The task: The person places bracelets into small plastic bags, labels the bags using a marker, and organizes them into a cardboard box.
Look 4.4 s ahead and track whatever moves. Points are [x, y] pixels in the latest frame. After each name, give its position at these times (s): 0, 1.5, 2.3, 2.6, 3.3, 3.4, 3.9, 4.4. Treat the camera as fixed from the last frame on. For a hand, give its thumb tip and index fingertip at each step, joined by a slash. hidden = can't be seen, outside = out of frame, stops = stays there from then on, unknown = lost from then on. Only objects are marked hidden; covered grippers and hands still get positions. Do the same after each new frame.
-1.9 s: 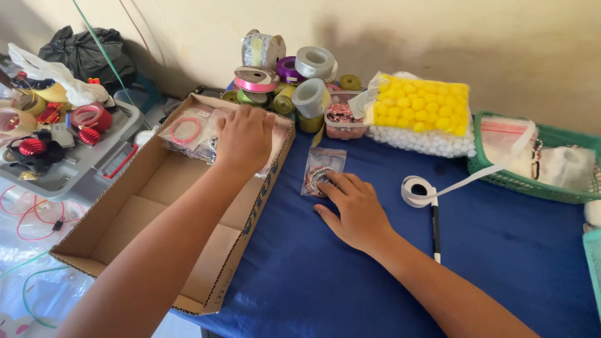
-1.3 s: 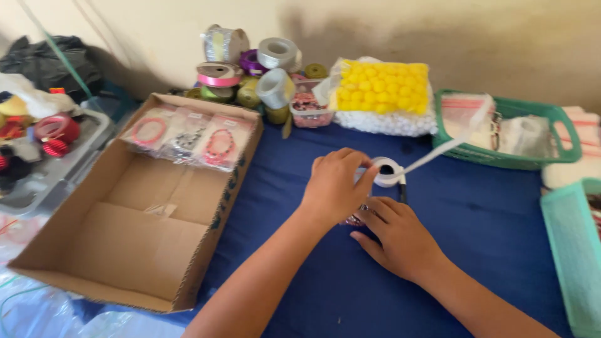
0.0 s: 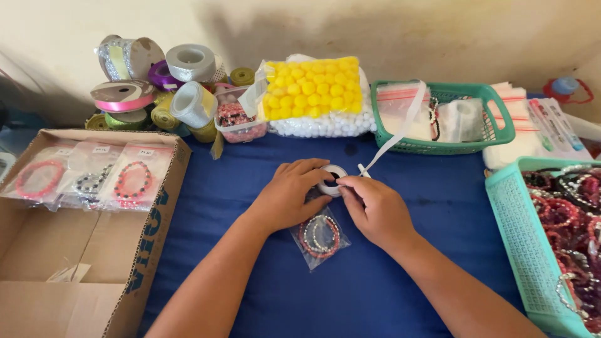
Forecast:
white label tape roll: [331, 179] [316, 167] stops
left hand: [325, 203]/[331, 178] [332, 194]/[334, 190] [324, 188]/[327, 185] [327, 192]/[331, 188] [331, 195]/[337, 192] [332, 195]/[336, 191] [332, 194]/[336, 190] [328, 191]/[330, 188]
right hand: [341, 191]/[340, 181] [351, 191]/[350, 186] [339, 198]/[346, 183] [337, 199]/[344, 184] [337, 198]/[343, 188] [338, 197]/[343, 187] [341, 197]/[340, 189] [358, 186]/[360, 182]

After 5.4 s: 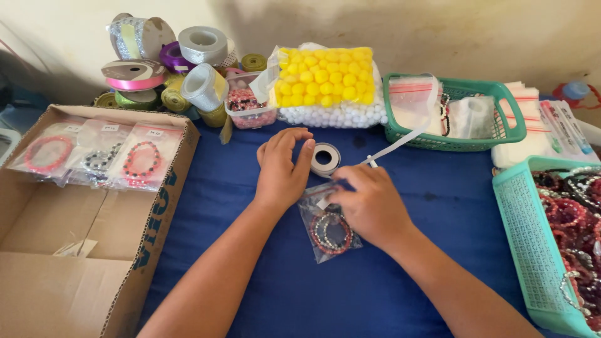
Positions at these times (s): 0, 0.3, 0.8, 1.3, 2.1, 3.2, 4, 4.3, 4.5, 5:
clear bag with red and silver bracelets: [329, 224] [331, 224] [359, 230] [360, 229] [362, 229] [360, 233] [352, 241] stops
black marker with white end: [388, 189] [388, 189] [400, 192] [419, 206] [411, 222] [415, 208] [399, 220] [396, 221] stops
white marker cap: [372, 161] [372, 161] [377, 174] [388, 191] [360, 217] [329, 210] [331, 203] stops
small white sticker label: [323, 203] [325, 201] [337, 210] [341, 216] hidden [341, 217] [350, 219] stops
left hand: [310, 142]/[307, 136] [323, 196]/[325, 191] [339, 235]/[340, 200] [337, 197]/[338, 184] [356, 227]/[359, 215] [338, 236]/[341, 207] [344, 218]/[338, 212] [343, 218]/[341, 209] stops
right hand: [338, 201]/[331, 202] [392, 175]/[394, 163] [391, 191]/[402, 188] [398, 206]/[392, 198] [381, 225]/[369, 216] [377, 209]/[372, 198] [361, 223]/[359, 223] [358, 223]/[356, 221] stops

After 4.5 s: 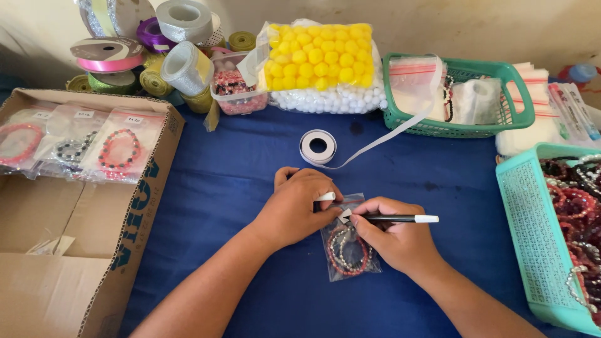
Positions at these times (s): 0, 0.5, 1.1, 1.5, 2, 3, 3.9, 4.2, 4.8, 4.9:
black marker with white end: [394, 218] [393, 219] [400, 216] [396, 216] [394, 216] [419, 202] [400, 212] [404, 212] [389, 190] [387, 190]
white marker cap: [326, 196] [326, 197] [326, 196] [328, 195] [328, 195] [340, 188] [350, 203] [354, 200] [376, 157] [373, 158]
left hand: [338, 214]/[334, 204] [340, 215]/[337, 204] [340, 212]/[335, 204] [343, 214]/[333, 206] [342, 211]/[332, 205] [339, 194]/[340, 186] [345, 206]/[349, 201] [348, 209]/[355, 202] [338, 229]/[327, 206] [338, 228]/[327, 209]
right hand: [355, 220]/[352, 217] [353, 220]/[352, 217] [361, 215]/[358, 214] [358, 217]/[355, 213] [357, 217]/[356, 214] [397, 188]/[387, 187] [370, 213]/[368, 203] [373, 210]/[371, 203] [403, 195]/[383, 179] [399, 194]/[385, 178]

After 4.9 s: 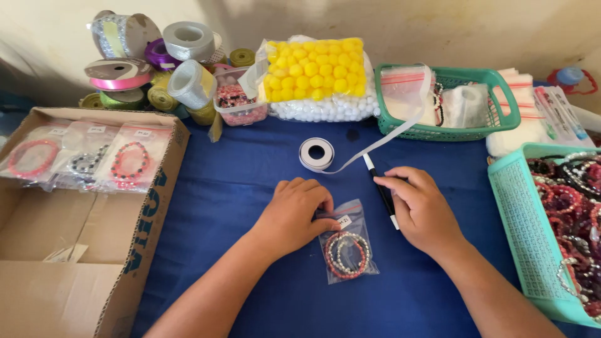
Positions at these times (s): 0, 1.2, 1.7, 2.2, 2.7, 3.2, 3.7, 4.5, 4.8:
clear bag with red and silver bracelets: [347, 243] [274, 168] [30, 237] [30, 205] [36, 214] [40, 223] stops
white label tape roll: [316, 153] [316, 153] [316, 153] [316, 153] [316, 153] [316, 153] [316, 153] [320, 144] [324, 134]
black marker with white end: [382, 191] hidden [331, 214] [331, 214] [331, 214] [331, 214] [352, 217] [406, 170] [400, 173]
white marker cap: [368, 161] hidden [328, 184] [328, 184] [328, 184] [328, 184] [353, 168] [388, 145] [384, 146]
small white sticker label: [345, 222] [277, 142] [45, 198] [46, 200] [48, 202] stops
left hand: [337, 229]/[326, 211] [254, 153]/[247, 146] [13, 217]/[4, 204] [60, 227]/[40, 210] [50, 230]/[52, 219] [301, 175]/[298, 170] [338, 186]/[343, 174] [320, 160]/[323, 154] [341, 178]/[335, 147]
right hand: [394, 194]/[379, 179] [294, 168]/[287, 161] [49, 219]/[38, 208] [79, 214]/[63, 201] [173, 200]/[164, 186] [332, 203]/[328, 187] [360, 213]/[365, 193] [411, 191]/[415, 176] [403, 194]/[411, 178]

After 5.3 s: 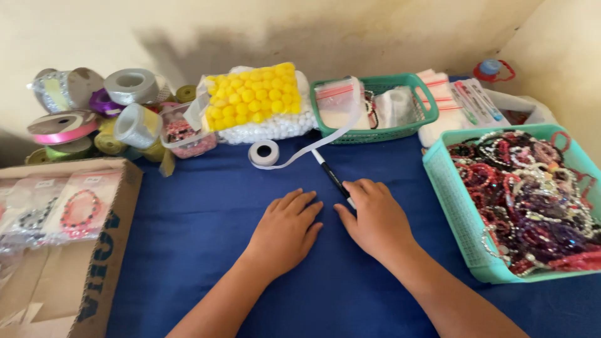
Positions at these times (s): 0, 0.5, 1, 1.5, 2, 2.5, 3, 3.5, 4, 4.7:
red beaded bracelet: hidden hidden hidden [486, 160] [481, 152] [489, 160] [348, 206] [313, 224] stops
left hand: [318, 226]/[318, 203] [353, 237]/[345, 206] [473, 174]/[467, 165] [471, 179]/[465, 174] [457, 145]/[455, 146] [489, 167]/[489, 142] [346, 199]/[341, 195] [308, 198]/[300, 198] [298, 192]/[294, 191] [294, 190]/[292, 183]
right hand: [339, 206]/[347, 182] [447, 172]/[445, 164] [484, 169]/[497, 166] [496, 157]/[494, 153] [517, 144]/[510, 136] [511, 154]/[507, 146] [361, 196]/[361, 185] [331, 189]/[333, 182] [345, 112]/[349, 109] [347, 107]/[355, 105]

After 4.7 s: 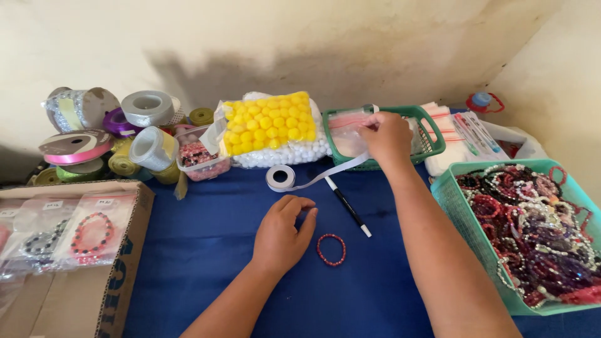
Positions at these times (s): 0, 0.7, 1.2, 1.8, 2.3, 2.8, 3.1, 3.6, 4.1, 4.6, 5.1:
red beaded bracelet: [331, 250] [331, 250] [331, 250] [331, 251] [325, 248] [328, 233] stops
small clear zip bag: [350, 132] [352, 104] [317, 212] [316, 207] [317, 205] [316, 207] [320, 206] [342, 194] [325, 207] [327, 220] [310, 225]
left hand: [314, 213]/[312, 206] [295, 202]/[302, 201] [315, 214]/[315, 210] [308, 213]/[304, 208] [312, 212]/[316, 208] [323, 220]/[315, 219] [336, 233]/[326, 226] [339, 233]/[331, 216] [323, 221]/[314, 209] [319, 220]/[320, 212] [314, 211]/[309, 209]
right hand: [358, 130]/[366, 129] [382, 109]/[385, 107] [340, 225]/[346, 209] [326, 262]/[329, 242] [332, 248]/[328, 227] [340, 227]/[336, 225] [340, 222]/[334, 221] [338, 222]/[335, 219] [341, 219]/[343, 216] [350, 212]/[342, 208] [330, 242]/[333, 229]

